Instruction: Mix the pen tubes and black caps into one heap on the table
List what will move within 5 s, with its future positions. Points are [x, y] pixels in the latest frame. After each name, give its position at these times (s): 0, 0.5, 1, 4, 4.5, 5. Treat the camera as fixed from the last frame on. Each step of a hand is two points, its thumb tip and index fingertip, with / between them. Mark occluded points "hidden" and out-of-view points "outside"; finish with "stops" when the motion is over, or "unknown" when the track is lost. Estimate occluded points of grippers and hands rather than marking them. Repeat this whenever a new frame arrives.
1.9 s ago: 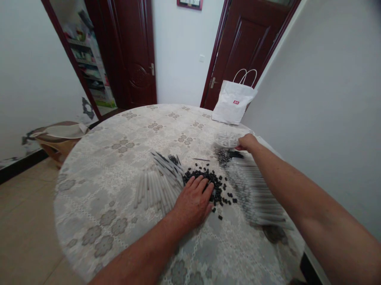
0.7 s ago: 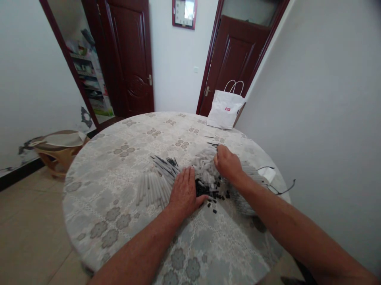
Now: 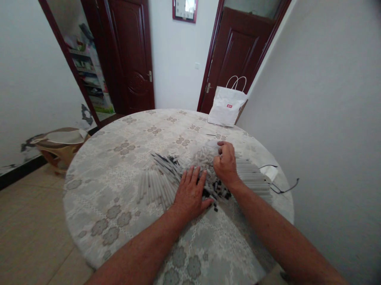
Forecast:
clear plastic container: [208, 155] [210, 152] [219, 150] hidden [258, 142] hidden
left hand: [211, 201]/[206, 173] [211, 201]/[206, 173] [211, 201]/[206, 173] [204, 196]/[205, 178] stops
right hand: [220, 158]/[219, 155] [222, 158]/[218, 156] [231, 158]/[228, 156] unknown

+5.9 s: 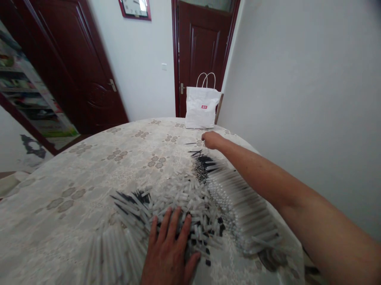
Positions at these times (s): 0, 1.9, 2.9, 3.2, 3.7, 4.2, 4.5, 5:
pile of black pen caps: [202, 236] [175, 245] [200, 247] [196, 248] [189, 266] outside stops
pile of short translucent pen caps: [183, 199] [177, 202] [175, 202] [166, 207] [152, 212] [124, 222] [127, 241] [125, 215]
bunch of black pen refills: [202, 165] hidden [195, 171] [190, 173] [174, 179] [163, 182] [165, 185] [164, 182]
bunch of black-tipped pens: [133, 209] [133, 209] [133, 214] [130, 213] [126, 215] [117, 219] [115, 211] [116, 207]
left hand: [189, 248]/[191, 218] [229, 245]/[225, 212] [196, 229]/[193, 218] [188, 230]/[186, 221] [181, 234]/[179, 225] [176, 234]/[171, 216] [156, 221]/[143, 201] [158, 224]/[153, 213]

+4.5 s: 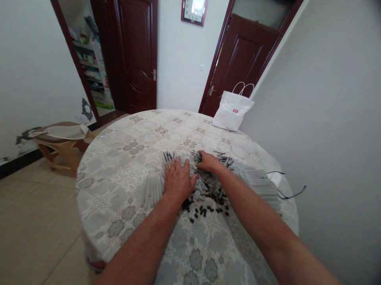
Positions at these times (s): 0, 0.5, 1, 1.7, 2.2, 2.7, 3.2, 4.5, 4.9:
pile of short translucent pen caps: [193, 169] [191, 157] [189, 160] [217, 186] stops
bundle of translucent pen tubes: [263, 193] [263, 193] [263, 193] [263, 193] [263, 193] [270, 200] [265, 196] [257, 178] [244, 172]
left hand: [196, 175]/[188, 160] [196, 177]/[191, 170] [200, 182]/[196, 175] [202, 174]/[199, 167] [259, 218]/[270, 194] [269, 221]/[273, 190] [262, 216]/[266, 186] [257, 195]/[252, 172] [237, 187]/[237, 165]
right hand: [199, 166]/[199, 152] [195, 161]/[200, 150] [194, 158]/[194, 153] [273, 205]/[270, 188] [290, 234]/[288, 217] [277, 220]/[275, 202] [276, 214]/[269, 197] [260, 183]/[257, 180] [246, 175]/[245, 175]

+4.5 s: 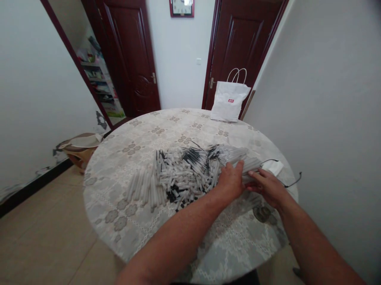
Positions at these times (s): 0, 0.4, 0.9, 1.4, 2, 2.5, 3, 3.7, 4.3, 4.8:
bundle of translucent pen tubes: [248, 168] [233, 163] [190, 154] [168, 160] [165, 164] [161, 163] [158, 159] stops
bundle of translucent pen tubes: [232, 154] [232, 154] [232, 154] [232, 154] [232, 154] [232, 154] [232, 154] [232, 154] [232, 154] [241, 172]
left hand: [246, 186]/[241, 162] [225, 179]/[224, 156] [183, 168]/[185, 146] [158, 165]/[168, 151] [152, 159]/[165, 151] [148, 156]/[157, 148] [165, 163]/[173, 151] [109, 177]/[116, 169] [148, 194]/[148, 182] [233, 168]/[232, 151]
right hand: [247, 173]/[247, 171] [230, 166]/[231, 166] [191, 156]/[191, 155] [172, 160]/[173, 159] [193, 166]/[193, 162] [259, 195]/[255, 185] [258, 209]/[256, 200] [253, 215]/[251, 201] [247, 200]/[243, 187] [244, 203]/[243, 198]

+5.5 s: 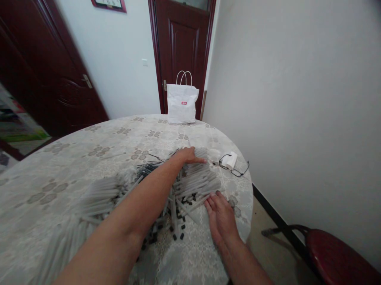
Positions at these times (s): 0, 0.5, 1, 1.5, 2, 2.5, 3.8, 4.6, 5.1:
bundle of translucent pen tubes: [199, 179] [199, 177] [199, 176] [196, 167] [168, 169] [126, 178] [115, 205] [110, 208] [111, 212]
right hand: [213, 194]/[214, 191] [209, 180]/[209, 179] [204, 170]/[205, 168] [198, 164]/[200, 159] [176, 162]/[177, 158] [131, 175]/[143, 165] [159, 173]/[157, 172] [137, 183]/[137, 177] outside/[136, 284]

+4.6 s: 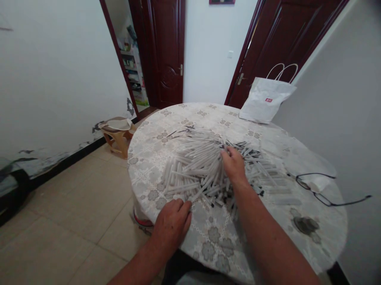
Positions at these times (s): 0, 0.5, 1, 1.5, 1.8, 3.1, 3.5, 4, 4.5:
bundle of translucent pen tubes: [204, 158] [205, 161] [205, 161] [208, 154] [208, 152] [197, 153] stops
row of translucent pen tubes: [179, 177] [179, 177] [173, 170] [175, 163] [177, 155] [175, 165] stops
left hand: [187, 214]/[190, 210] [183, 196]/[186, 197] [185, 181]/[187, 180] [181, 186]/[184, 175] [181, 173]/[184, 164] [278, 238]/[275, 235] [248, 207]/[247, 208] [240, 200]/[244, 199] [233, 196]/[240, 180]
right hand: [223, 151]/[221, 147] [232, 233]/[223, 211] [204, 227]/[198, 208] [186, 193]/[187, 189] [187, 178]/[187, 177] [310, 163]/[298, 162] [281, 184]/[278, 166] [276, 191]/[258, 168] [263, 176]/[250, 155]

